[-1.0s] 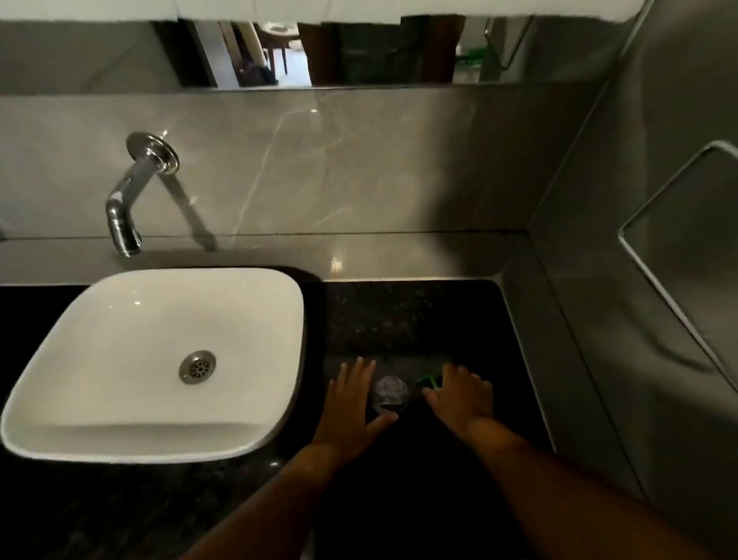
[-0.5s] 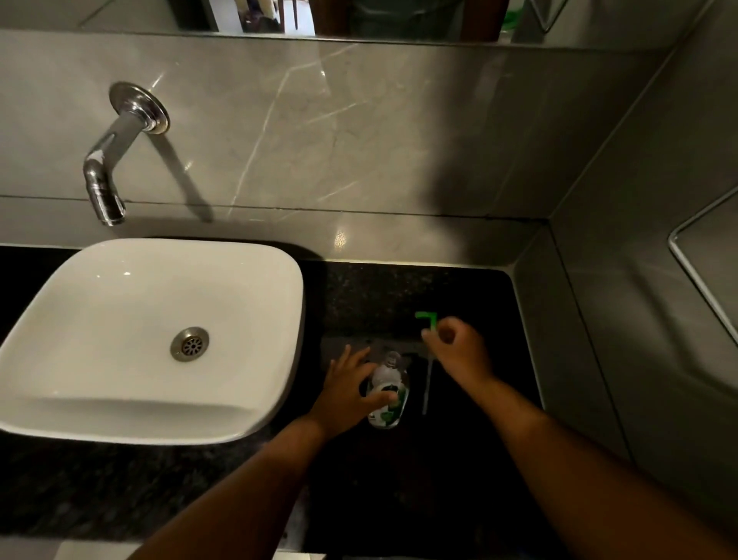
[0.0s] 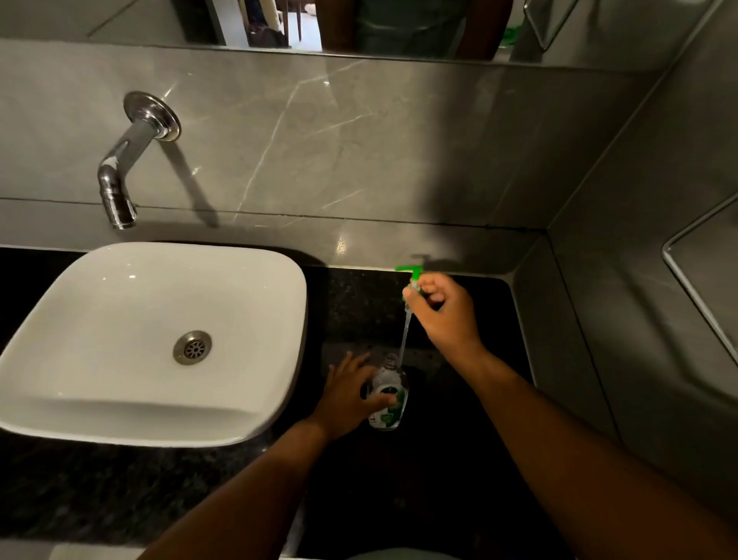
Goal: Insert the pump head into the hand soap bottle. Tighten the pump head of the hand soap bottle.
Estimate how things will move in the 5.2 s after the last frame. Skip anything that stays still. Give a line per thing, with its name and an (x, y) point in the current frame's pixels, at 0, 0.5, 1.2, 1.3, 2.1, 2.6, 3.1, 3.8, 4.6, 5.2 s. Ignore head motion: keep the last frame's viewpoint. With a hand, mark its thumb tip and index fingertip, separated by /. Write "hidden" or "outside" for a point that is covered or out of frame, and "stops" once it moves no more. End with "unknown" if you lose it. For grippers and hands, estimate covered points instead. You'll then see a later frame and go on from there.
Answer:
green soap pump head with dip tube: (413, 282) (406, 289) (391, 361) (391, 360) (398, 372) (392, 373) (384, 359) (394, 351) (389, 355) (398, 354)
left hand: (395, 394)/(382, 366) (395, 401)/(381, 371) (395, 406)/(383, 373) (396, 406)/(383, 373) (395, 415)/(385, 374) (390, 413)/(381, 376) (391, 405)/(379, 372) (396, 400)/(382, 372) stops
right hand: (405, 290)/(412, 286) (398, 298)/(404, 293) (384, 374)/(397, 367) (382, 375)/(395, 364) (374, 384)/(409, 340) (373, 399)/(406, 347) (372, 386)/(396, 353) (377, 373)/(398, 338) (374, 378)/(419, 328) (381, 370)/(410, 330)

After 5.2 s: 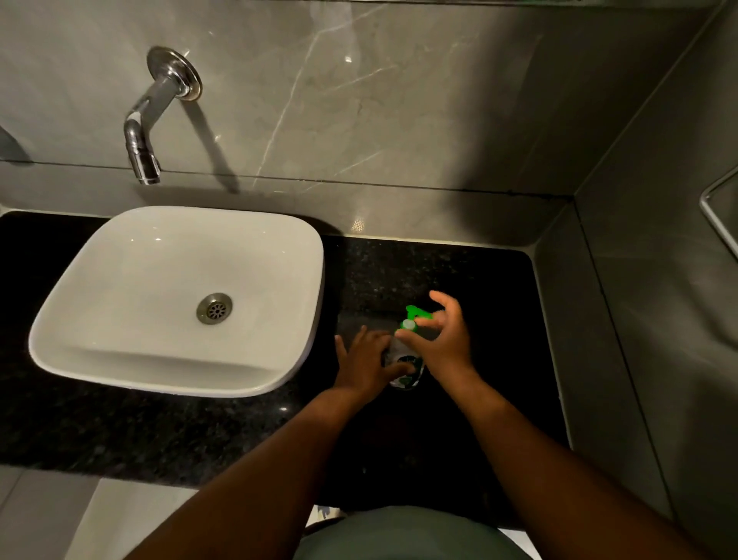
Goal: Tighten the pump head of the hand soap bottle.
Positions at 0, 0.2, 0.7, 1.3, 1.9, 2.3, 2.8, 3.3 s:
green soap pump head with dip tube: (413, 318) (412, 320) (409, 320) (405, 315) (402, 331) (406, 338) stops
right hand: (395, 332)/(426, 295) (394, 332)/(430, 296) (398, 339)/(397, 316) (396, 332)/(400, 319) (409, 335)/(396, 314) (419, 323)/(397, 329) (418, 329)/(401, 333) (413, 337)/(402, 335)

